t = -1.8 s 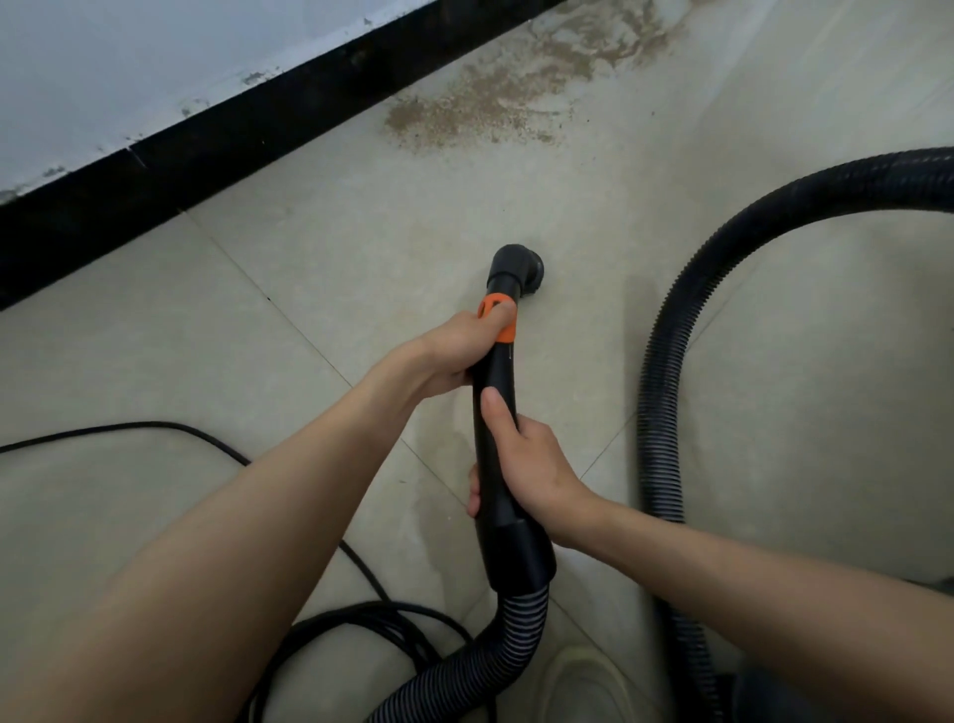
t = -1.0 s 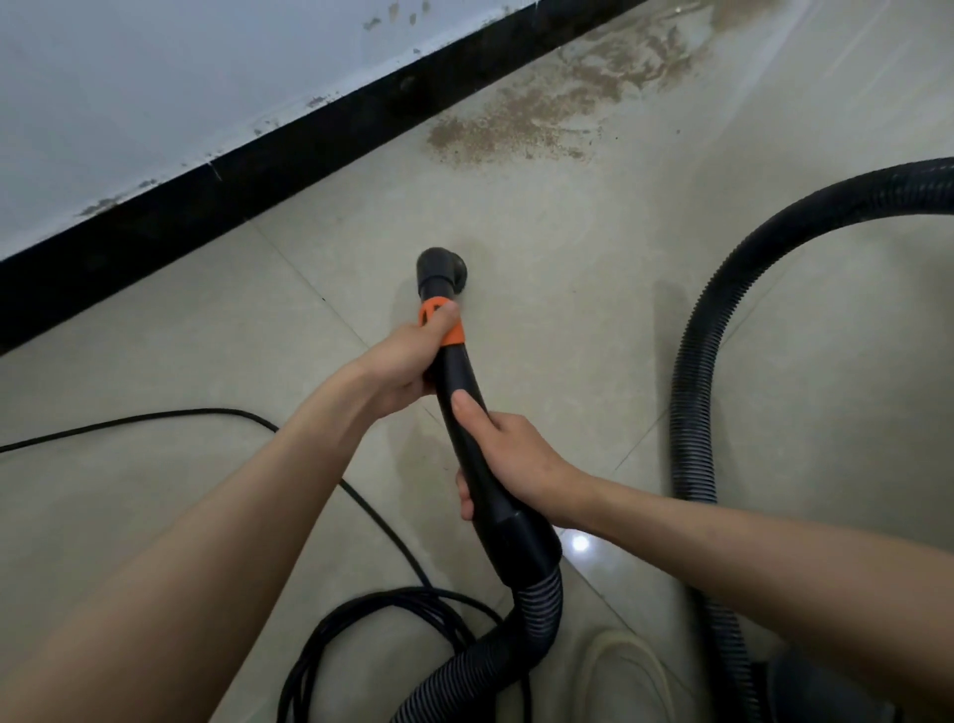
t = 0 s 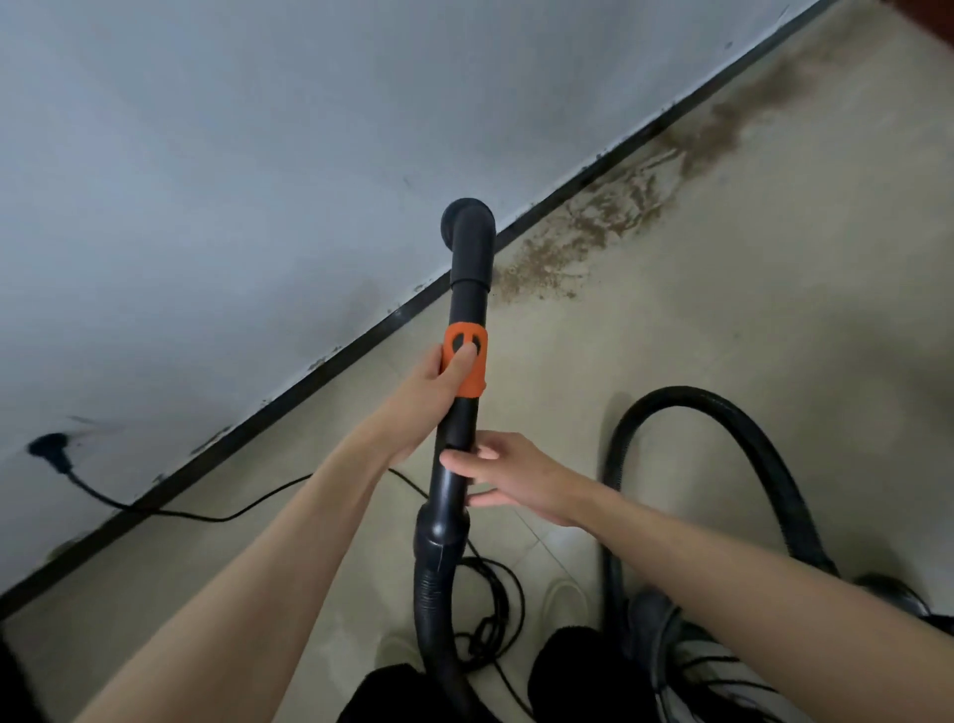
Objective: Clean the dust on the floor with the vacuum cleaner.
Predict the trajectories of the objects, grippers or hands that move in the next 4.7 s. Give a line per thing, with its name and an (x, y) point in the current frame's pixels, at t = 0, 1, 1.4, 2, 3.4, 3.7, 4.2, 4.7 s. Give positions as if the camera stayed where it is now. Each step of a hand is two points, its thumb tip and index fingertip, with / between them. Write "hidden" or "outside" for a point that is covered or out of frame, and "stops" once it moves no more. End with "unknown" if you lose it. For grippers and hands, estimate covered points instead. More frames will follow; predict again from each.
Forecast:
black vacuum hose wand with orange collar and brush nozzle: (461, 410) outside outside outside outside outside (668, 103) (667, 64)
left hand: (474, 342)/(482, 359) outside outside outside outside outside (690, 125)/(679, 112) (768, 225)/(726, 227)
right hand: (440, 456)/(435, 456) outside outside outside outside outside (715, 153)/(688, 156) (743, 99)/(730, 117)

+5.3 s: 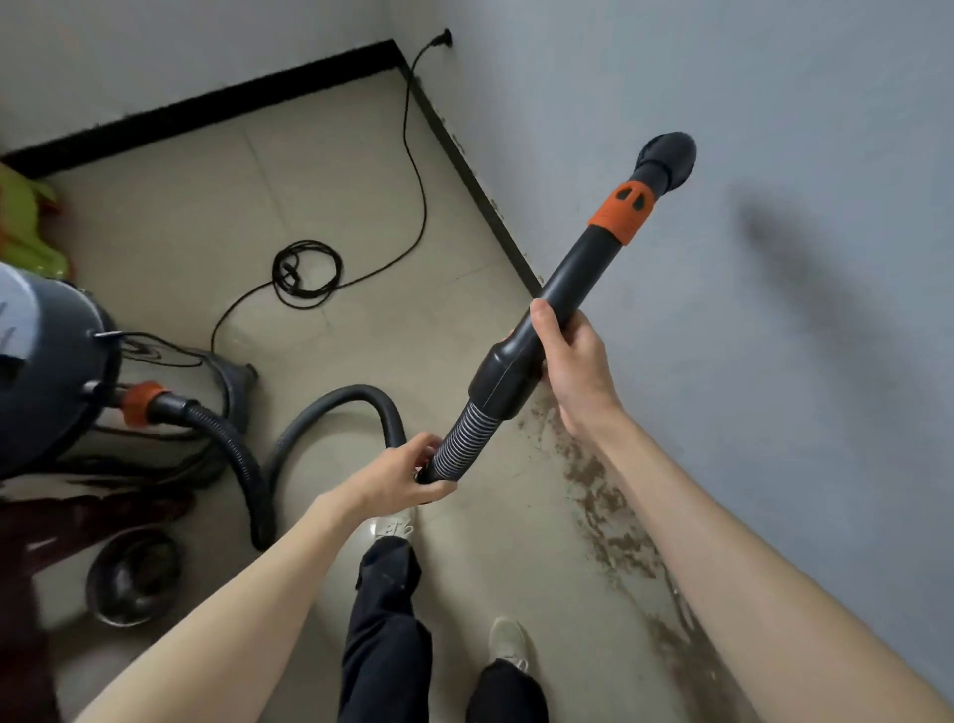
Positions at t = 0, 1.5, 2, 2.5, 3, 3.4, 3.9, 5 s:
black vacuum hose wand with orange collar and brush nozzle: (589, 259) hidden hidden hidden hidden hidden (427, 644) (813, 334)

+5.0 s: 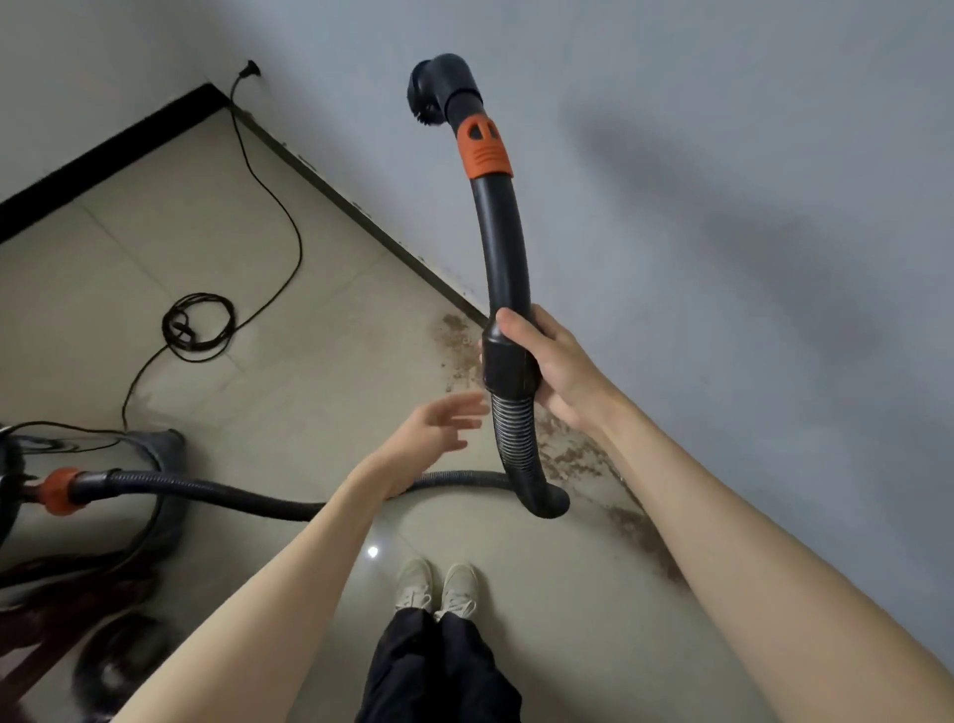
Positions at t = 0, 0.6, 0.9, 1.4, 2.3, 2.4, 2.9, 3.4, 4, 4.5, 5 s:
black vacuum hose wand with orange collar and brush nozzle: (496, 209) (455, 177) (381, 212) (390, 261) (283, 258) (300, 281) (373, 341) (389, 371) (387, 364) (394, 364) (419, 372)
left hand: (454, 437)/(482, 400) (398, 416)/(396, 409) (275, 428)/(271, 450) (233, 474)/(261, 486) (306, 466)/(318, 482) (283, 425)/(305, 434) (354, 345)/(357, 348) (392, 356)/(392, 361) (391, 347)/(390, 352) (397, 342)/(395, 346) (425, 349)/(419, 351)
right hand: (491, 318)/(490, 323) (428, 263)/(434, 263) (348, 275)/(362, 279) (337, 330)/(352, 318) (277, 337)/(300, 331) (295, 353)/(315, 350) (371, 379)/(384, 375) (389, 391)/(396, 385) (373, 393)/(380, 392) (383, 386)/(388, 388) (409, 395)/(413, 396)

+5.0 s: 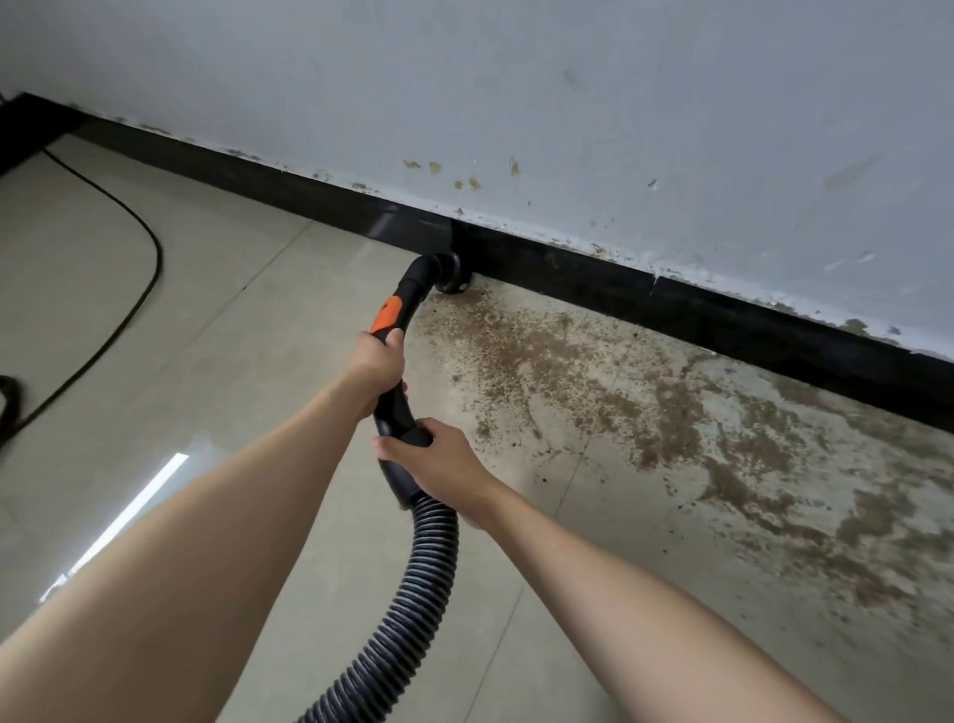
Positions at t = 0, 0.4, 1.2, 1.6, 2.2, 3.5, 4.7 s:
black vacuum hose wand with orange collar and brush nozzle: (392, 388) (460, 408) (399, 403) (285, 416) (337, 407) (527, 452) (317, 435)
left hand: (396, 331)/(387, 347) (465, 349)/(456, 367) (413, 333)/(408, 348) (299, 357)/(302, 372) (357, 343)/(355, 358) (559, 379)/(534, 389) (341, 364)/(340, 386)
right hand: (371, 449)/(387, 451) (448, 475)/(463, 481) (367, 460)/(387, 472) (243, 469)/(269, 480) (301, 454)/(322, 470) (491, 508)/(502, 525) (273, 490)/(294, 503)

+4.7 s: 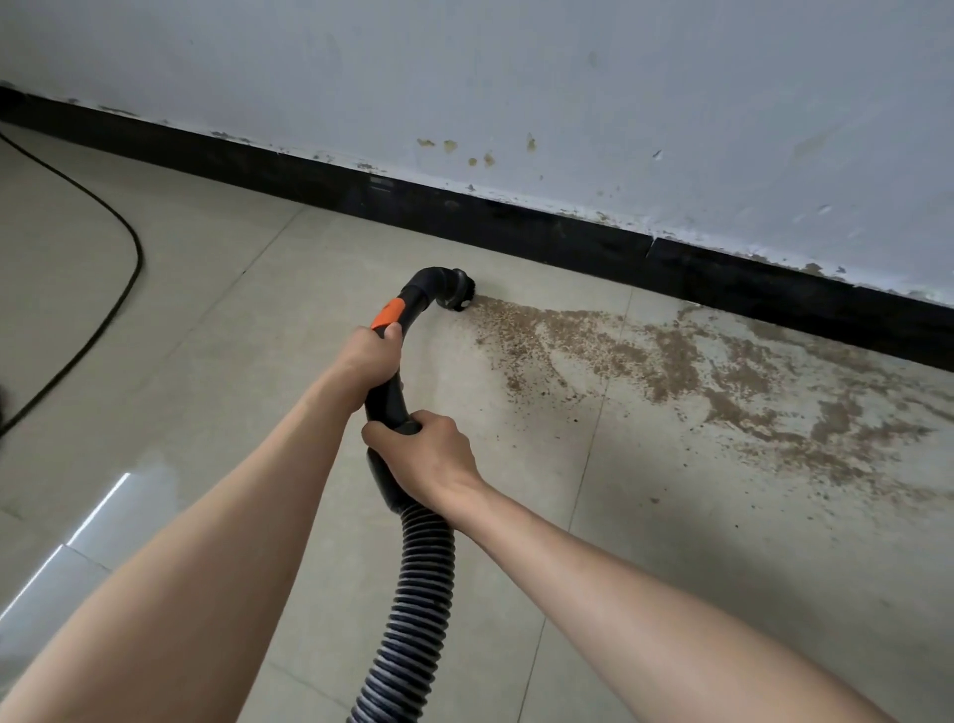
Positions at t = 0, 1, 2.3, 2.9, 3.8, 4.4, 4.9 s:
black vacuum hose wand with orange collar and brush nozzle: (385, 388) (392, 354) (527, 407) (635, 416) (435, 386) (346, 442) (403, 447)
left hand: (394, 325)/(385, 349) (393, 297)/(383, 311) (537, 340)/(519, 362) (642, 349)/(608, 356) (435, 323)/(420, 340) (357, 377)/(347, 397) (425, 378)/(410, 399)
right hand: (366, 432)/(382, 444) (385, 390)/(396, 404) (520, 454)/(529, 471) (630, 459)/(646, 478) (433, 434)/(446, 447) (335, 503)/(352, 517) (388, 506)/(400, 520)

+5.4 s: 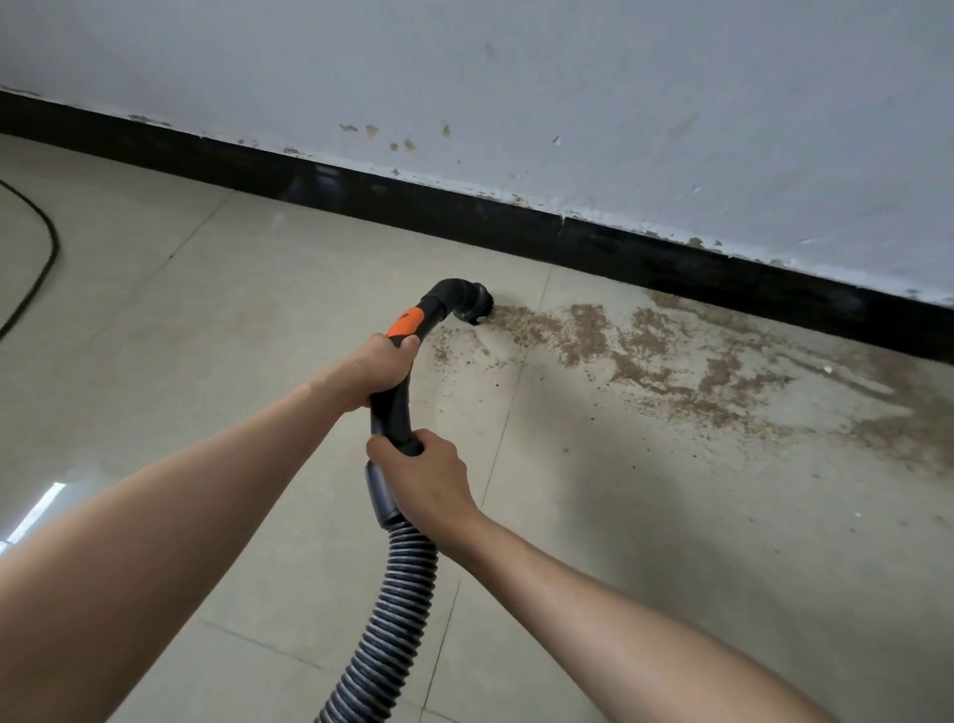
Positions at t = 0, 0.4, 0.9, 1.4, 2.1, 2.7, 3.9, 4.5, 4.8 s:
black vacuum hose wand with orange collar and brush nozzle: (391, 397) (461, 395) (530, 388) (388, 371) (255, 478) (271, 467) (378, 448) (456, 444) (487, 430)
left hand: (416, 339)/(401, 363) (483, 339)/(464, 356) (554, 331)/(532, 345) (396, 311)/(380, 329) (256, 418)/(247, 432) (276, 394)/(280, 420) (386, 378)/(379, 402) (479, 372)/(464, 391) (517, 358)/(496, 378)
right hand: (367, 441)/(381, 457) (444, 439)/(457, 459) (516, 426)/(527, 444) (381, 413)/(393, 427) (243, 547)/(267, 556) (258, 514)/(284, 536) (365, 494)/(378, 529) (439, 462)/(443, 499) (469, 442)/(469, 477)

